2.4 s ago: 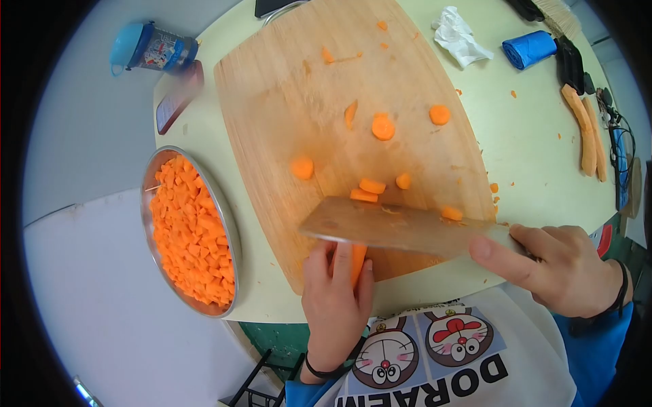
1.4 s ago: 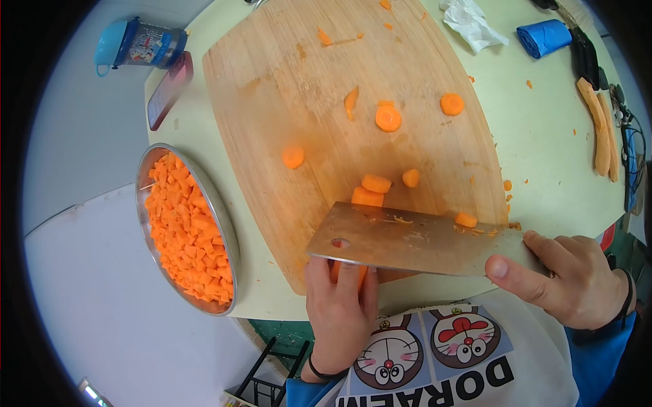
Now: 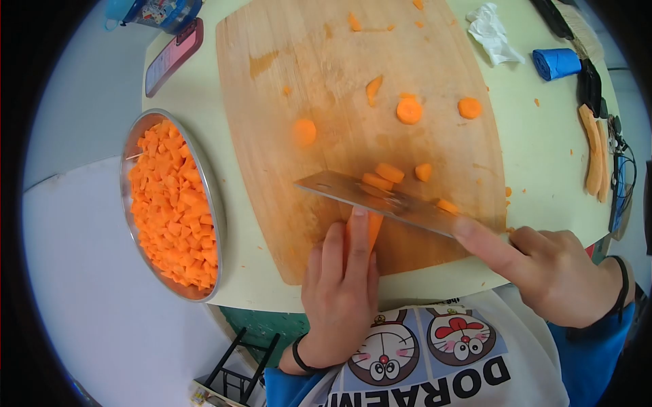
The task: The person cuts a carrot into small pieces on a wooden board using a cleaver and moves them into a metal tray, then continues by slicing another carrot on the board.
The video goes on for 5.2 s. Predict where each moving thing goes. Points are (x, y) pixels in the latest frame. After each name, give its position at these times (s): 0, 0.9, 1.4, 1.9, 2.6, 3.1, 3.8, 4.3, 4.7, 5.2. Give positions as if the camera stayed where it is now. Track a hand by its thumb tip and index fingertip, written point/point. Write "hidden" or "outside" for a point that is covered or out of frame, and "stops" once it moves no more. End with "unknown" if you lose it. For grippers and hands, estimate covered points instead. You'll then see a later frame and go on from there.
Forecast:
steel cleaver: (392, 207) (429, 239) (422, 239) (417, 240) (402, 220) (408, 197) (422, 244) (421, 243) (419, 242) (408, 235)
large peeled carrot: (367, 236) (357, 263) (357, 265) (357, 268) (365, 246) (367, 230) (357, 262) (358, 262) (360, 262) (361, 258)
left hand: (365, 257)/(360, 210) (365, 261)/(359, 233) (363, 263)/(357, 234) (368, 265)/(354, 235) (364, 257)/(356, 225) (376, 266)/(354, 215) (363, 263)/(350, 234) unknown
right hand: (527, 268)/(465, 222) (516, 283)/(494, 259) (517, 281)/(488, 257) (518, 290)/(480, 263) (514, 272)/(465, 231) (527, 266)/(479, 212) (522, 288)/(485, 264) (518, 291)/(485, 262) (516, 294)/(479, 262) (513, 287)/(468, 252)

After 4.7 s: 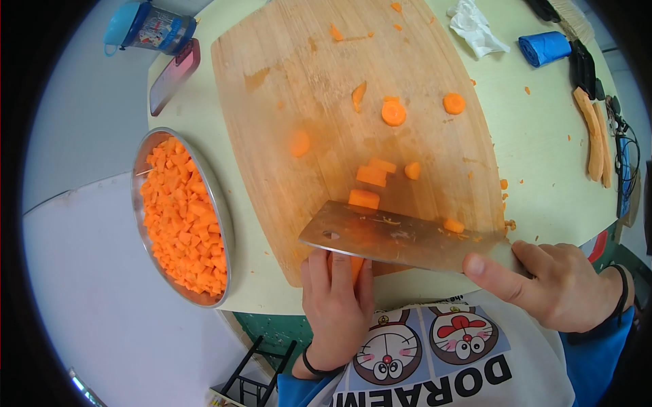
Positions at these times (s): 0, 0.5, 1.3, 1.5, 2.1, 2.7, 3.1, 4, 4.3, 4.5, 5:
steel cleaver: (410, 240) (399, 233) (394, 224) (412, 228) (414, 246) (408, 246) (387, 235) (414, 246) (412, 250) stops
left hand: (365, 262)/(349, 236) (361, 263)/(343, 229) (368, 273)/(326, 231) (367, 272)/(326, 233) (368, 269)/(340, 241) (366, 270)/(338, 239) (367, 268)/(334, 235) (367, 266)/(333, 238) (367, 268)/(341, 244) stops
right hand: (515, 288)/(468, 257) (510, 281)/(455, 247) (528, 277)/(464, 231) (539, 280)/(482, 244) (520, 281)/(477, 260) (510, 290)/(462, 263) (494, 289)/(440, 251) (533, 287)/(477, 260) (520, 288)/(475, 265) (520, 289)/(473, 266) (510, 292)/(458, 275)

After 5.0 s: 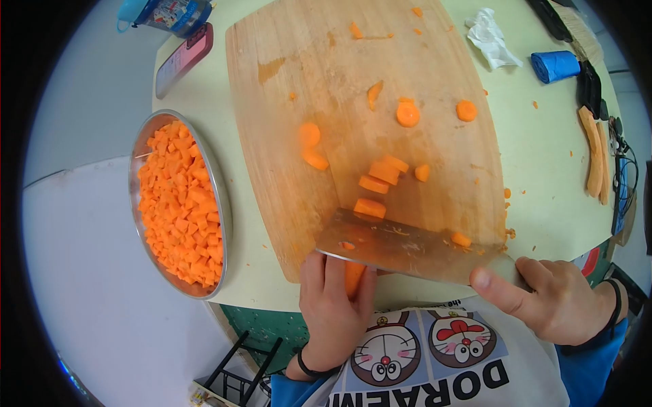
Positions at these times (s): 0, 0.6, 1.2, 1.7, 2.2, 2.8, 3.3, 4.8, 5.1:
steel cleaver: (416, 250) (400, 238) (392, 221) (425, 243) (425, 256) (417, 260) (390, 236) (419, 262) (419, 263)
large peeled carrot: (354, 270) (358, 259) (359, 249) (360, 254) (357, 269) (355, 278) (363, 260) (359, 277) (359, 276)
right hand: (510, 296)/(465, 276) (498, 282)/(450, 254) (515, 277)/(455, 231) (538, 288)/(495, 254) (529, 297)/(491, 270) (510, 310)/(475, 279) (486, 289)/(435, 256) (517, 306)/(484, 279) (512, 310)/(478, 280)

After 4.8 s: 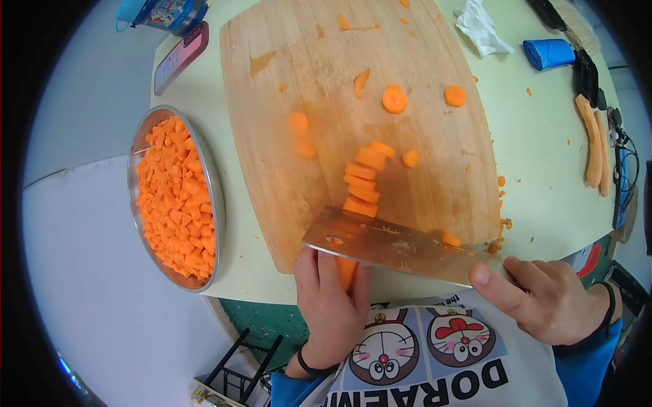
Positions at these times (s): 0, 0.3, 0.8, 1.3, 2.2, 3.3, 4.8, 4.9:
steel cleaver: (407, 250) (407, 251) (394, 244) (375, 229) (357, 218) (403, 255) (381, 247) (374, 242)
large peeled carrot: (347, 267) (348, 265) (349, 264) (349, 250) (352, 244) (345, 282) (348, 280) (350, 277)
left hand: (360, 265)/(333, 235) (361, 264)/(334, 233) (362, 261)/(331, 230) (364, 258)/(328, 226) (366, 256)/(331, 222) (363, 271)/(349, 246) (366, 271)/(352, 244) (368, 268)/(347, 239)
right hand: (513, 298)/(475, 266) (507, 303)/(469, 268) (484, 299)/(444, 268) (491, 286)/(427, 244) (471, 276)/(405, 215) (500, 299)/(452, 297) (481, 312)/(434, 285) (471, 303)/(421, 280)

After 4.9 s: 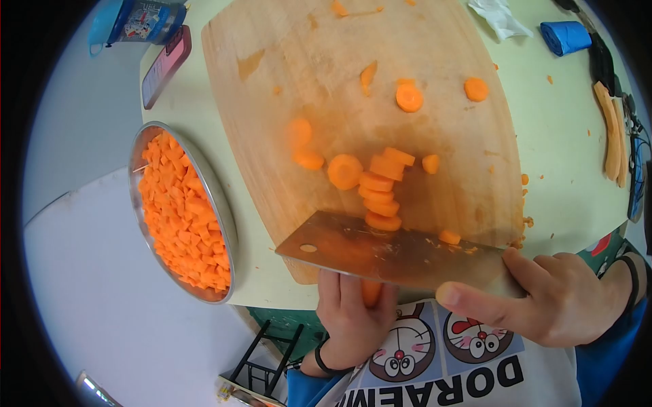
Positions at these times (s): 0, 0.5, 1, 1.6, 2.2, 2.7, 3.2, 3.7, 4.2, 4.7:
steel cleaver: (395, 258) (381, 240) (398, 231) (404, 269) (404, 271) (400, 269) (370, 244) (380, 214) (409, 163) (420, 165)
large peeled carrot: (371, 288) (391, 269) (366, 255) (363, 277) (360, 290) (365, 292) (366, 272) (365, 262) (351, 252) (355, 260)
left hand: (389, 276)/(366, 250) (402, 273)/(373, 245) (382, 263)/(341, 234) (382, 268)/(351, 244) (374, 270)/(354, 248) (379, 264)/(362, 247) (383, 267)/(346, 245) (378, 264)/(338, 241) (369, 262)/(327, 231) (325, 261)/(327, 233)
right hand: (494, 315)/(446, 301) (490, 290)/(427, 263) (541, 290)/(488, 265) (518, 309)/(469, 296) (503, 315)/(457, 306) (501, 315)/(443, 313) (477, 306)/(415, 277) (501, 262)/(460, 217) (519, 255)/(524, 239) (527, 258)/(530, 241)

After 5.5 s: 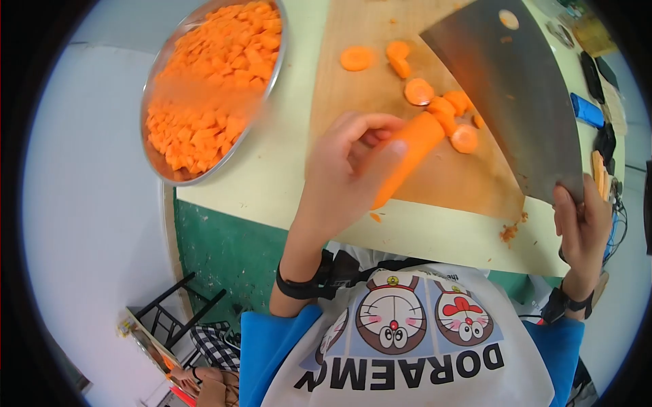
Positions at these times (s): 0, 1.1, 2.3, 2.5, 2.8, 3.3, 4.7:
steel cleaver: (520, 102) (515, 143) (460, 184) (457, 185) (449, 190) (443, 190) (452, 117)
large peeled carrot: (410, 153) (409, 179) (401, 192) (399, 193) (395, 199) (394, 204) (416, 168)
left hand: (398, 145)/(398, 128) (412, 201)/(400, 148) (419, 194)/(409, 162) (418, 196)/(410, 163) (415, 199)/(412, 166) (411, 204)/(410, 165) (423, 189)/(401, 152)
right hand: (556, 192)/(557, 183) (566, 208)/(566, 194) (529, 246)/(532, 218) (528, 248)/(530, 223) (523, 256)/(525, 228) (521, 257)/(523, 229) (511, 183)/(513, 176)

